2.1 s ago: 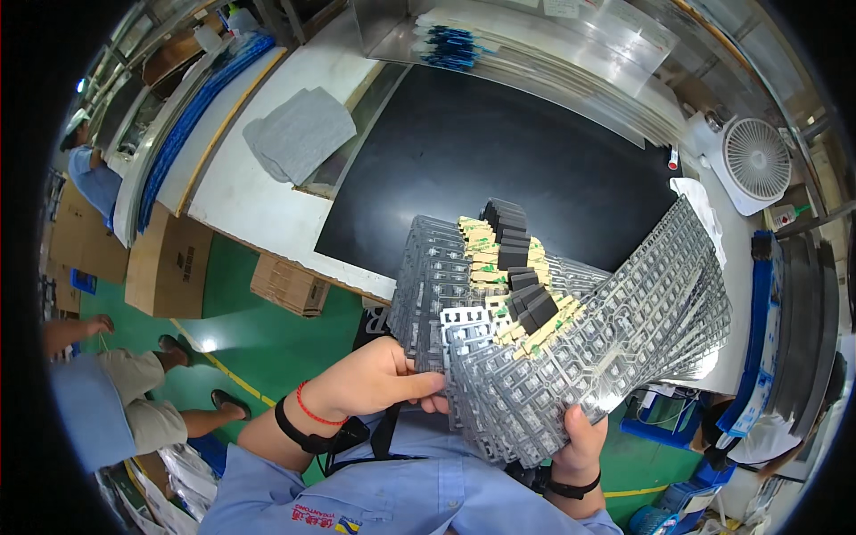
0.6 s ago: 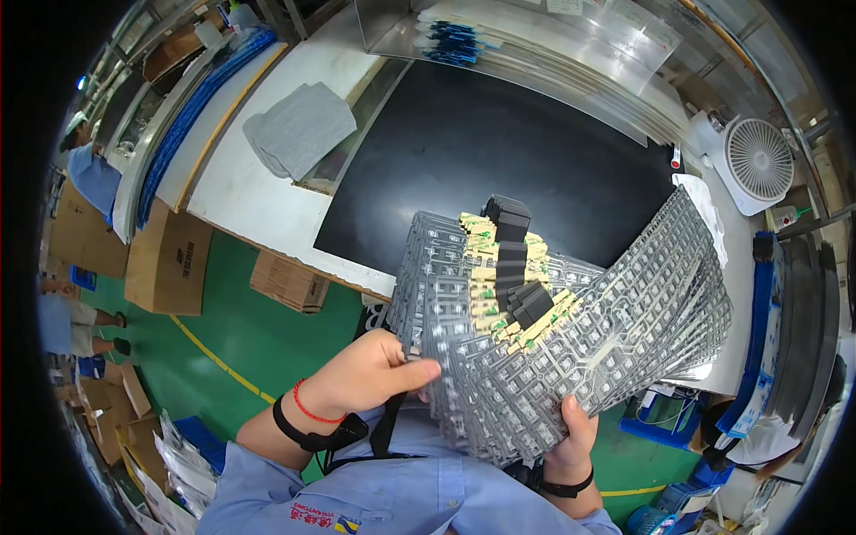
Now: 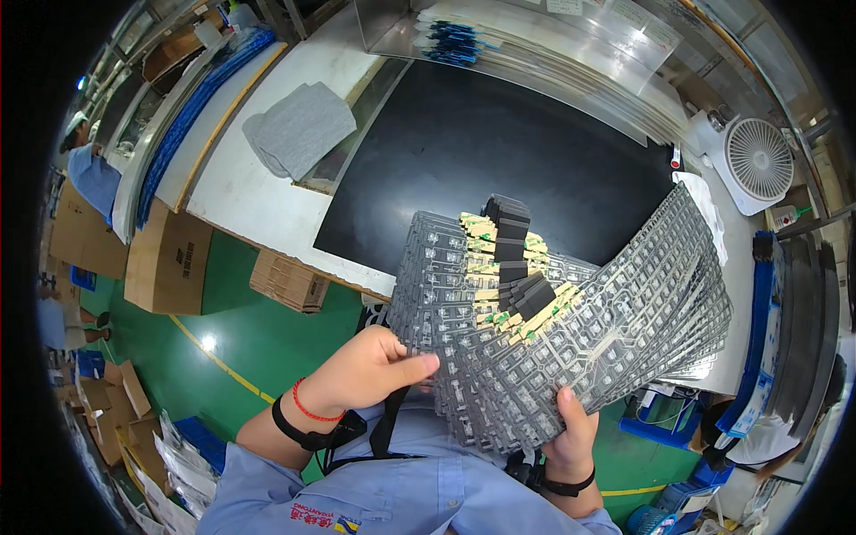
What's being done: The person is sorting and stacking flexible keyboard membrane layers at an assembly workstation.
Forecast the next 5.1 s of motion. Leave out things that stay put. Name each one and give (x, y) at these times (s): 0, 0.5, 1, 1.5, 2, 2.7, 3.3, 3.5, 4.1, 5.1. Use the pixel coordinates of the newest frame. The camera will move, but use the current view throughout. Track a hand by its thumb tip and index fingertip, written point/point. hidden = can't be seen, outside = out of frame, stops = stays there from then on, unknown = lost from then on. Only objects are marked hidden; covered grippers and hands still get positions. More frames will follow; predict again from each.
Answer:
stack of gray keyboard membrane sheets: (558, 332) (558, 334) (559, 336) (561, 339) (562, 340) (562, 342) (564, 343) (564, 344) (563, 346) (562, 353)
left hand: (431, 352)/(435, 380) (428, 352)/(437, 372) (431, 353)/(441, 376) (433, 358)/(437, 382) (430, 351)/(443, 379) (432, 358)/(439, 378) (430, 371)/(426, 397) (391, 305)/(439, 353) (431, 377)/(439, 390) (439, 383)/(444, 395)

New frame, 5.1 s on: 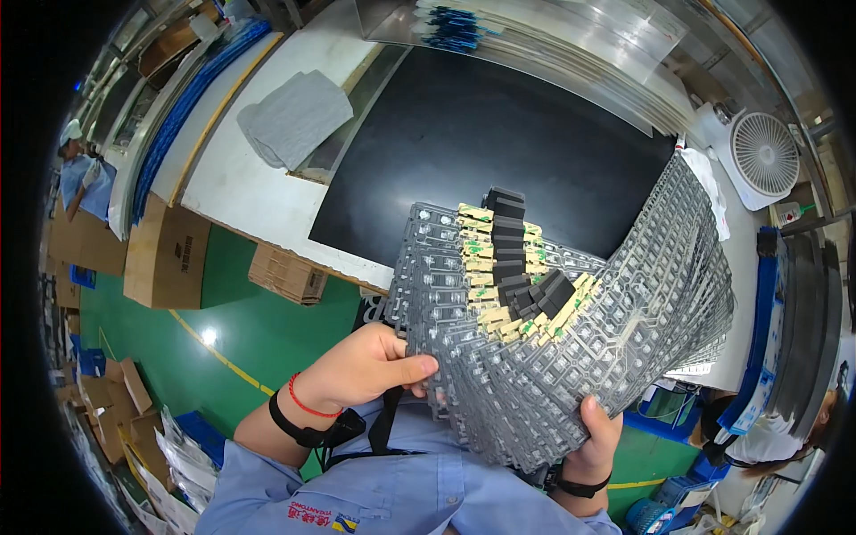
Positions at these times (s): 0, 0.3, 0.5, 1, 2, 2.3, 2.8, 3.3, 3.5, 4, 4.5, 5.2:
stack of gray keyboard membrane sheets: (566, 330) (565, 333) (568, 335) (565, 332) (563, 340) (565, 344) (568, 349) (562, 340) (564, 343) stops
left hand: (434, 364)/(440, 378) (436, 372)/(442, 377) (433, 357)/(441, 369) (416, 329)/(431, 368) (430, 367)/(432, 380) (436, 381)/(441, 375) (433, 383)/(435, 390) (416, 334)/(430, 371) (412, 338)/(427, 373) (427, 368)/(441, 384) (438, 384)/(447, 396) (434, 379)/(437, 391)
right hand: (590, 401)/(589, 357) (589, 394)/(588, 356) (598, 395)/(595, 356) (588, 390)/(585, 354) (579, 407)/(577, 364) (591, 413)/(588, 367) (602, 411)/(592, 369) (587, 400)/(580, 362) (592, 403)/(585, 362) (587, 418)/(582, 370) (601, 416)/(595, 373) (590, 416)/(582, 372)

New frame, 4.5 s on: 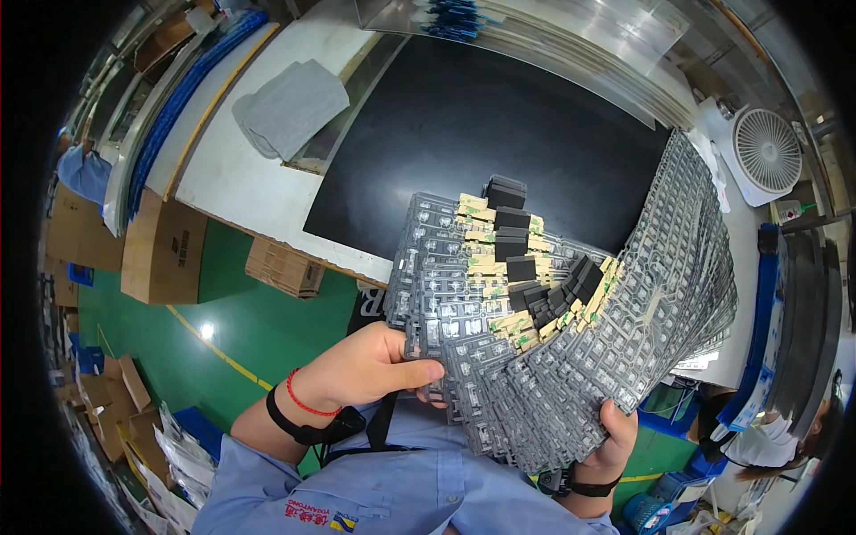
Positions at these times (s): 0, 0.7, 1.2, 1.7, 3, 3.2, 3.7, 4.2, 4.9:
left hand: (438, 367)/(448, 381) (434, 362)/(438, 376) (419, 329)/(431, 360) (429, 350)/(440, 367) (421, 336)/(428, 368) (401, 305)/(437, 341) (408, 297)/(439, 328) (431, 359)/(441, 367) (415, 333)/(434, 359)
right hand: (610, 402)/(603, 357) (599, 403)/(588, 357) (605, 403)/(598, 359) (605, 400)/(593, 358) (584, 398)/(576, 355) (578, 401)/(569, 355) (575, 402)/(574, 353) (594, 417)/(590, 363) (567, 403)/(551, 356)

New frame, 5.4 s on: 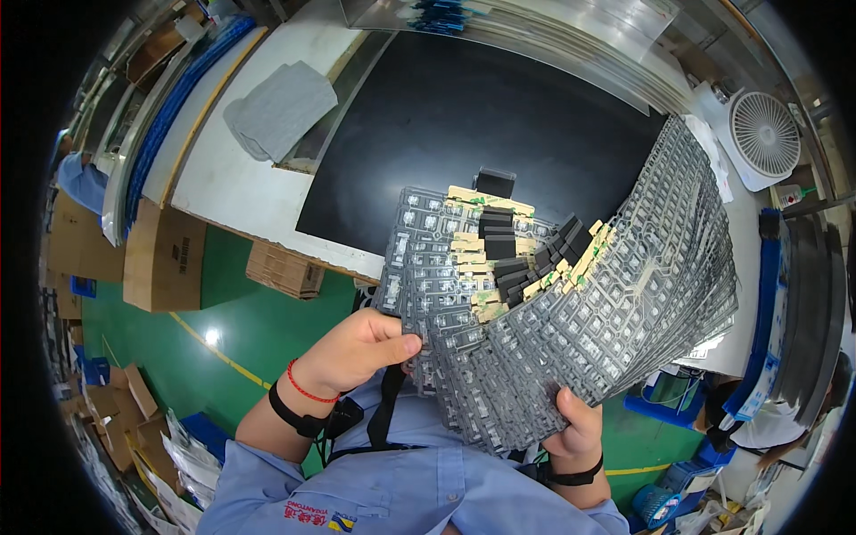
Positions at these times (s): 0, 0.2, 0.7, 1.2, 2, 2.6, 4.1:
stack of gray keyboard membrane sheets: (559, 310) (559, 312) (559, 311) (562, 318) (565, 322) (561, 315) (570, 335)
left hand: (416, 339)/(426, 358) (414, 336)/(427, 359) (405, 324)/(427, 356) (402, 313)/(422, 354) (426, 357)/(436, 368) (430, 364)/(441, 367) (428, 349)/(439, 346)

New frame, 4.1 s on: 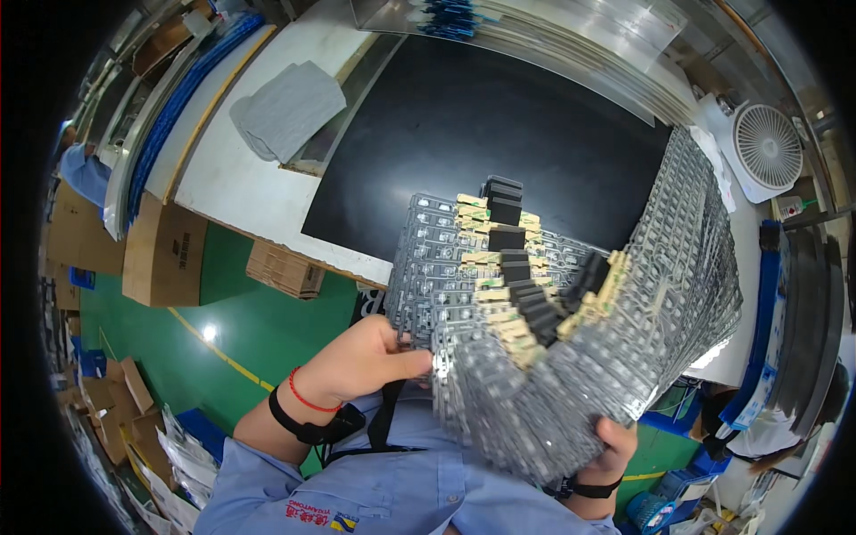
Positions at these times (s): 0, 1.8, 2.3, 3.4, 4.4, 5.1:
left hand: (433, 355)/(444, 352) (434, 362)/(436, 371) (420, 324)/(436, 343) (392, 300)/(424, 343) (419, 337)/(421, 366) (411, 307)/(421, 347)
right hand: (605, 424)/(607, 367) (601, 411)/(601, 366) (591, 403)/(587, 358) (598, 406)/(594, 357) stops

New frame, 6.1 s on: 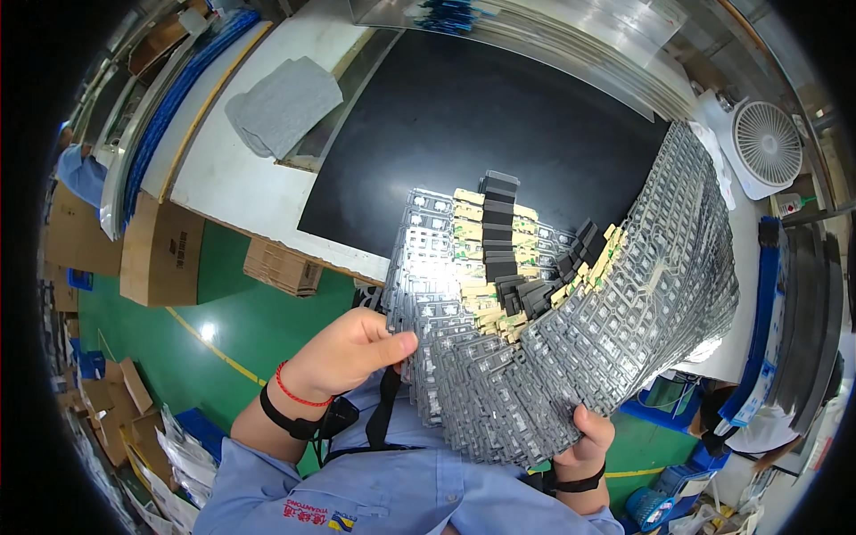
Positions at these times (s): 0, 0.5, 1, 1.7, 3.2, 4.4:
left hand: (410, 334)/(418, 365) (403, 326)/(408, 363) (403, 293)/(422, 333) (410, 329)/(412, 355) (410, 327)/(415, 350) (412, 332)/(423, 362)
right hand: (581, 410)/(559, 361) (582, 413)/(570, 359) (581, 409)/(574, 357) (591, 414)/(588, 363) (598, 414)/(594, 361) (576, 410)/(571, 353)

